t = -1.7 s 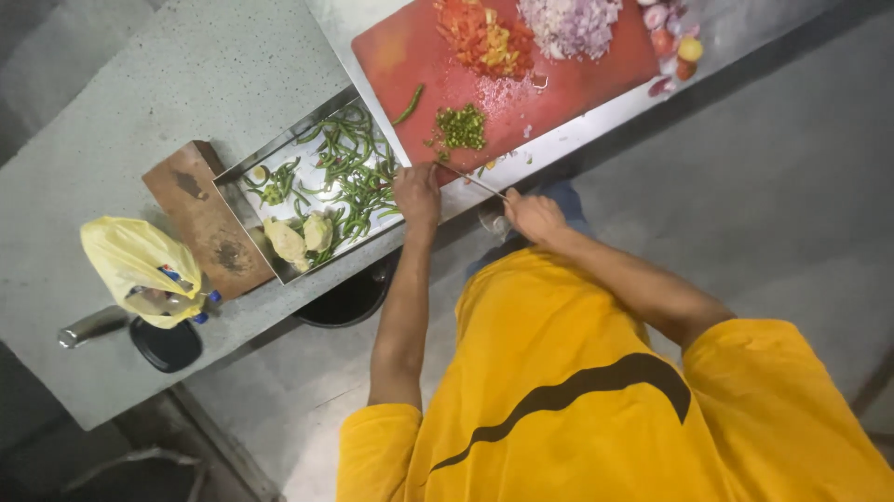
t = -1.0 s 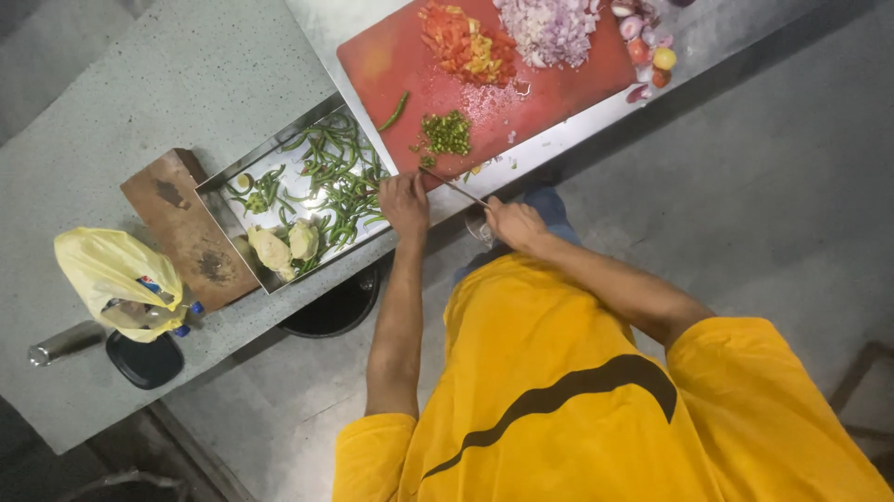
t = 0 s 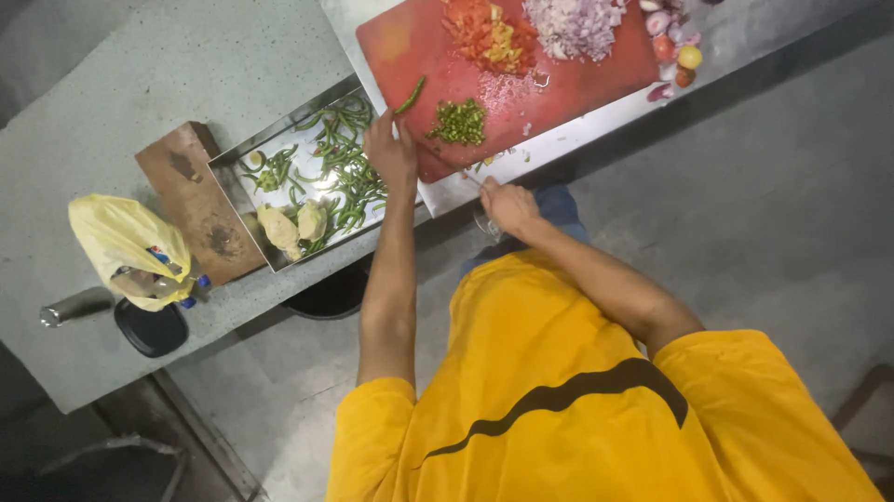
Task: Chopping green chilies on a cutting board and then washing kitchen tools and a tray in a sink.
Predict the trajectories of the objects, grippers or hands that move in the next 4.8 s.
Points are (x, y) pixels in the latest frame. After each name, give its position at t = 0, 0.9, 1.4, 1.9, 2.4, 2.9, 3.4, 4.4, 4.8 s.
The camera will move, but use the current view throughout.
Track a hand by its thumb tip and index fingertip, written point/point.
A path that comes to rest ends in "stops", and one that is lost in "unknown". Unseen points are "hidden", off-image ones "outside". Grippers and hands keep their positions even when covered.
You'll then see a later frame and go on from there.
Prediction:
kitchen knife with cream handle: (467, 174) (478, 160) (464, 164) (493, 180) (482, 177) stops
single green chili: (411, 98) (429, 156) hidden hidden hidden hidden (429, 156) stops
left hand: (400, 121)/(389, 108) (428, 161)/(433, 153) (432, 160)/(438, 150) (428, 153)/(426, 145) (428, 154)/(430, 151) (431, 155)/(430, 150) (433, 157)/(430, 152) (428, 157)/(425, 151) (429, 158)/(420, 152)
right hand: (482, 190)/(492, 188) (494, 181)/(502, 179) (485, 182)/(494, 180) (512, 199)/(521, 197) (503, 194)/(510, 189) (496, 194)/(506, 191) (503, 198)/(514, 198) (495, 191)/(504, 189) (506, 197)/(517, 196)

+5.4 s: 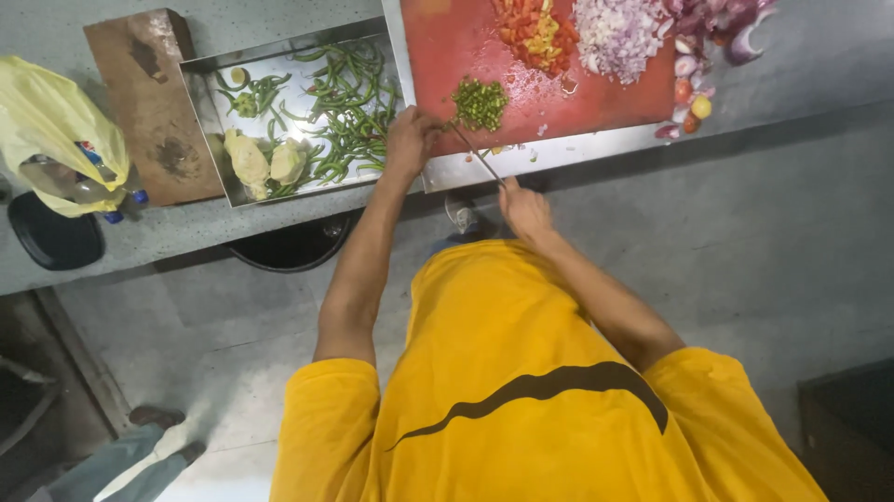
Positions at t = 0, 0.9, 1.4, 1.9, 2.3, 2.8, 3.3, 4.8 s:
kitchen knife with cream handle: (486, 166) (491, 178) (489, 178) (471, 155) (486, 175) (481, 173) (472, 155) (478, 162)
right hand: (501, 190)/(509, 186) (506, 199)/(515, 200) (505, 201)/(513, 201) (482, 175)/(491, 174) (500, 195)/(509, 196) (496, 194)/(504, 189) (485, 174)/(494, 174) (490, 181)/(498, 181)

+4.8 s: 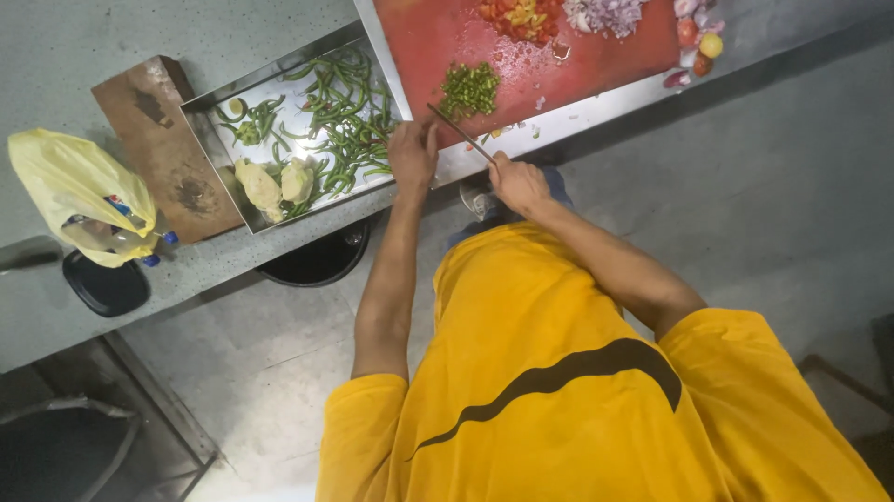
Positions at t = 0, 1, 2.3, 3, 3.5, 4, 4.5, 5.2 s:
kitchen knife with cream handle: (478, 148) (528, 150) outside stops
whole red tomato: hidden hidden outside outside outside outside (372, 102) (372, 102)
black waste bucket: (316, 255) (316, 255) (316, 255) (316, 255) (316, 255) (316, 255) (316, 255) (337, 269)
left hand: (434, 128)/(430, 122) (480, 90)/(448, 56) (583, 142)/(571, 136) (572, 284)/(564, 284) (539, 228)/(532, 226) (568, 168)/(565, 159) (392, 182)/(370, 187) (371, 265)/(374, 248)
right hand: (491, 166)/(499, 165) (522, 148)/(531, 148) outside outside outside (663, 24)/outside (450, 148)/(432, 121) (671, 208)/(673, 202)

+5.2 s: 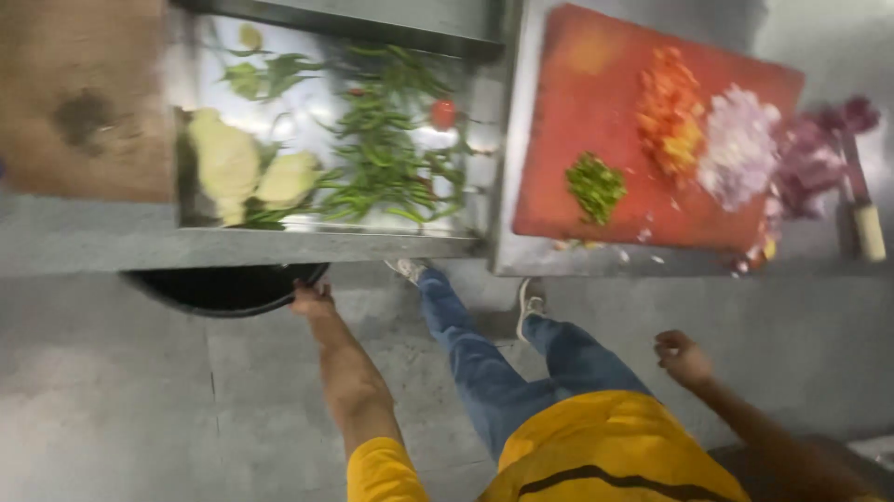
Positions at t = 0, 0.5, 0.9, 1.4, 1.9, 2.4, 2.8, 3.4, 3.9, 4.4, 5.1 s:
kitchen knife with cream handle: (856, 188) (856, 188) (856, 188) (842, 148) (872, 108) stops
black waste bucket: (226, 282) (308, 303) (466, 338) (548, 296) (561, 286) stops
pile of onion peels and scraps: (807, 165) (807, 165) (807, 165) (807, 165) (851, 141) (810, 191) (776, 273) (507, 292) (371, 302) stops
left hand: (282, 294)/(293, 271) (403, 304)/(398, 305) (510, 324)/(511, 325) (601, 294)/(604, 289) (869, 116)/(855, 78) (850, 183)/(831, 165) (787, 281)/(781, 257) (778, 243)/(766, 245) (597, 344)/(576, 347) (553, 490)/(545, 491) outside/(520, 501)
right hand: (654, 350)/(652, 343) (694, 388)/(696, 377) (804, 342)/(806, 333) (836, 196)/(877, 155) (874, 106)/(892, 73) (799, 173)/(808, 152) (770, 273)/(773, 254) (770, 144)/(770, 135) (774, 218)/(783, 200) (733, 223)/(764, 178) (731, 236)/(756, 194)

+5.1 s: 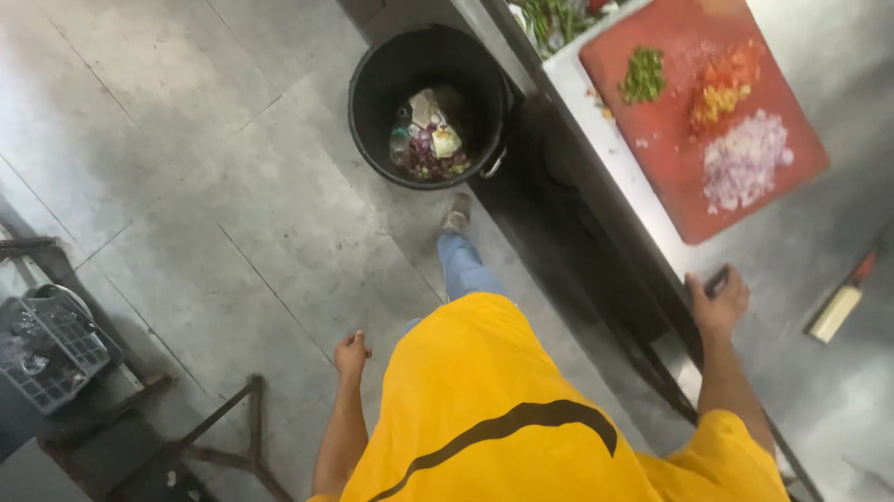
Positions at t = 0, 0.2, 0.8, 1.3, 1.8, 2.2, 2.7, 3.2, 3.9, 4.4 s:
red cutting board: (703, 105) (703, 105) (703, 105) (703, 93) (711, 97) (746, 78) (676, 110) stops
small vegetable trimmings: (602, 106) (602, 106) (602, 106) (602, 106) (602, 106) (602, 106) (569, 128) (537, 150) (499, 193) hidden
left hand: (362, 330)/(360, 336) (348, 301)/(347, 309) (366, 146)/(360, 150) (571, 75)/(575, 19) (582, 84)/(611, 21) (618, 68)/(643, 5) (539, 144)/(540, 108) (447, 142)/(463, 159) (517, 196)/(523, 207) (354, 34)/(387, 50)
right hand: (688, 277)/(730, 267) (685, 279)/(728, 268) (652, 248)/(698, 263) (663, 207)/(722, 220) (662, 210)/(719, 225) (703, 189)/(761, 205) (595, 204)/(623, 204) (580, 156)/(579, 145) (492, 184)/(499, 177) (427, 129)/(431, 124)

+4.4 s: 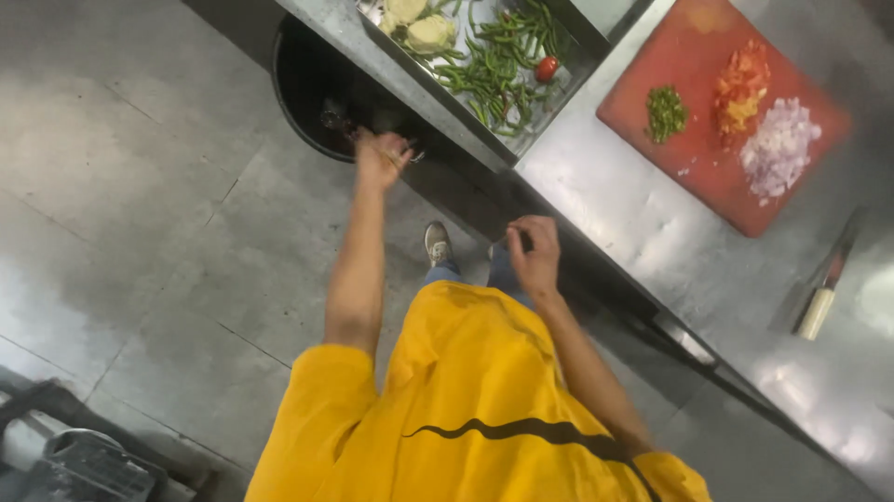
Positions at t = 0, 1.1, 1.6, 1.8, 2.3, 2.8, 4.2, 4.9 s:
kitchen knife with cream handle: (833, 273) (833, 273) (833, 273) (833, 273) (809, 210) (734, 215) hidden hidden
red cutting board: (724, 105) (738, 108) (734, 103) (721, 104) (731, 87) (731, 87) hidden hidden
left hand: (360, 126)/(395, 128) (624, 133)/(611, 90) (630, 117)/(639, 49) (631, 114)/(644, 47) (462, 255)/(441, 245) (317, 313)/(312, 317) outside unknown
right hand: (511, 230)/(515, 226) (733, 224)/(784, 212) (748, 213)/(789, 213) (742, 217)/(773, 215) (765, 239)/(783, 239) (521, 143)/(534, 126) outside outside

